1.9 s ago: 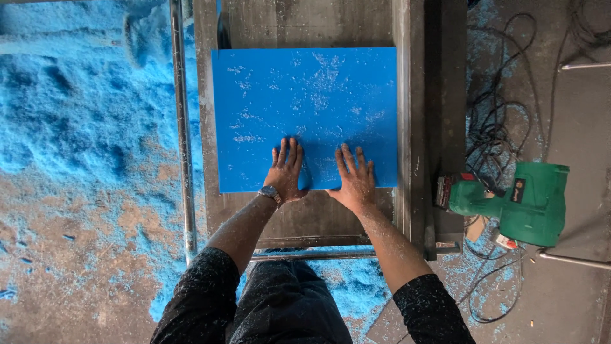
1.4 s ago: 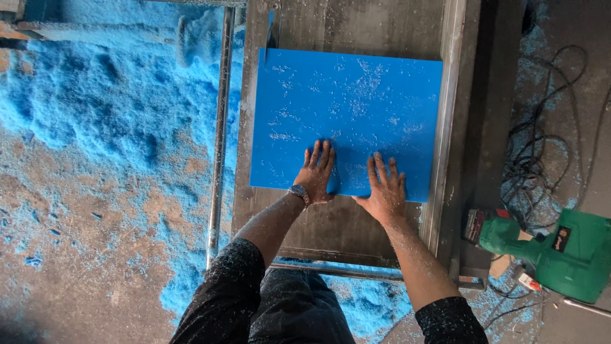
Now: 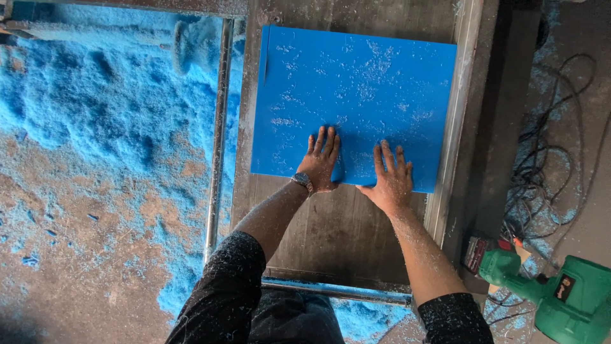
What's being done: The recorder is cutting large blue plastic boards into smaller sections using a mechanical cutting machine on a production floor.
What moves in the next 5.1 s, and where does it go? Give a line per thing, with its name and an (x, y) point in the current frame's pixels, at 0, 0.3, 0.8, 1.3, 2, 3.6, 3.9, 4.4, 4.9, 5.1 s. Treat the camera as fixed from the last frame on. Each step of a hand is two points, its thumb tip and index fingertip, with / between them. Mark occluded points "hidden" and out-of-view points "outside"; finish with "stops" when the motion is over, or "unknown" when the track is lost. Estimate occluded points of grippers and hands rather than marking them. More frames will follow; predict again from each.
short blue plastic board: (353, 108) (349, 108) (347, 108) (355, 103) (346, 90) (405, 26) stops
left hand: (334, 185)/(336, 136) (331, 186)/(334, 137) (331, 184)/(334, 135) (335, 179)/(336, 130) (330, 172)/(332, 119) outside outside outside outside outside
right hand: (362, 186)/(376, 148) (361, 188)/(374, 148) (361, 186)/(374, 147) (359, 181)/(376, 144) (357, 172)/(372, 132) (315, 286)/(328, 269) outside/(291, 341) outside outside outside/(5, 334)

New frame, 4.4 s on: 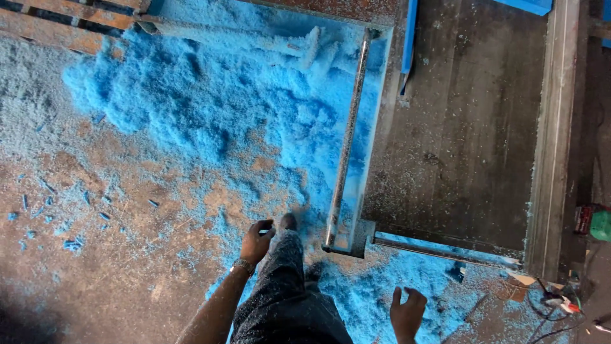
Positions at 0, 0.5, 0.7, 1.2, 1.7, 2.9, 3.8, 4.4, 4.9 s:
short blue plastic board: (527, 5) (527, 5) (527, 5) (527, 5) (527, 5) (527, 5) (527, 5) outside outside
narrow blue plastic offcut strip: (410, 33) (410, 33) (410, 33) (410, 33) (410, 33) outside hidden hidden hidden
left hand: (271, 230)/(271, 222) (144, 193)/(148, 200) (119, 158)/(124, 163) (127, 72)/(129, 79) (155, 46)/(153, 55) outside outside outside outside
right hand: (395, 288)/(405, 288) (273, 186)/(280, 196) (253, 137)/(257, 146) (241, 147)/(246, 160) outside outside outside outside unknown

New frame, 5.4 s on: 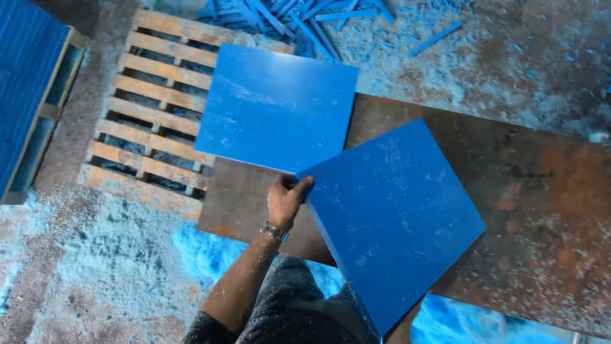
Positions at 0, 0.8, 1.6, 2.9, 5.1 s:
short blue plastic board: (390, 220) (272, 152) (271, 109) (263, 87) outside
left hand: (312, 178)/(296, 182) (213, 158)/(213, 171) (199, 109)/(199, 116) (183, 76)/(187, 83) outside

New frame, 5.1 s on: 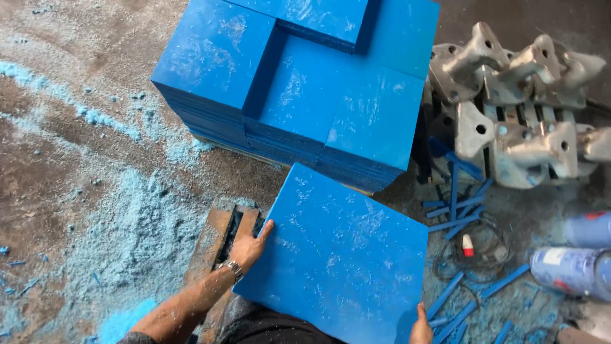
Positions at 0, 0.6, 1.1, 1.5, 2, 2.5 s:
short blue plastic board: (339, 256) (331, 160) (308, 112) (303, 113) (302, 106) (299, 88)
left hand: (270, 228)/(258, 250) (267, 169)/(273, 194) (278, 159)/(293, 173) (286, 162)/(292, 172) (280, 137)/(281, 156) (286, 124)/(287, 138)
right hand: (426, 294)/(421, 318) (401, 140)/(405, 156) (342, 65)/(353, 86) (349, 71)/(359, 77) (349, 86)/(357, 102) (344, 73)/(350, 82)

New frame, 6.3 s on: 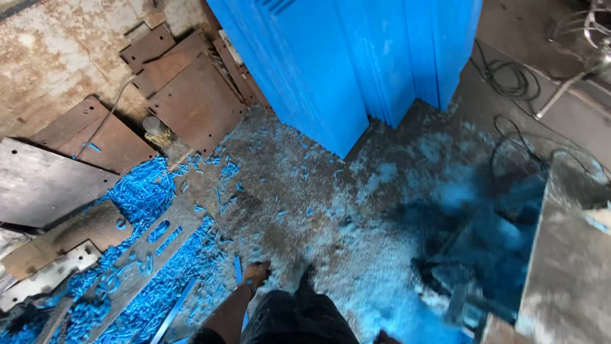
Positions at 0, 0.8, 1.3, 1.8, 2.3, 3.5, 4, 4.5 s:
long blue plastic board: (317, 76) (317, 76) (319, 76) (321, 82) (321, 76) (416, 86) (388, 104) (334, 255)
left hand: (269, 258)/(270, 269) (296, 116)/(297, 125) (295, 17)/(287, 33) outside/(280, 19) (286, 11)/(281, 21) (418, 23)/(419, 30) (416, 34)/(412, 39) (488, 175)/(480, 177)
right hand: (386, 311)/(383, 310) (399, 122)/(398, 128) (355, 21)/(359, 32) outside outside (412, 52)/(420, 58) unknown

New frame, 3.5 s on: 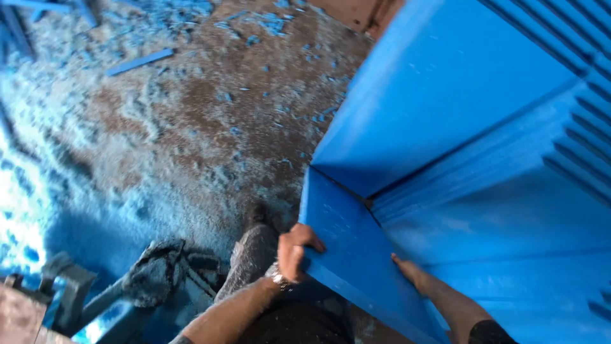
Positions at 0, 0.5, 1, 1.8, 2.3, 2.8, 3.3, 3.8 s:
long blue plastic board: (358, 258) (247, 202) outside outside outside outside outside outside
left hand: (303, 245)/(320, 251) (216, 230)/(231, 226) outside outside outside outside outside outside

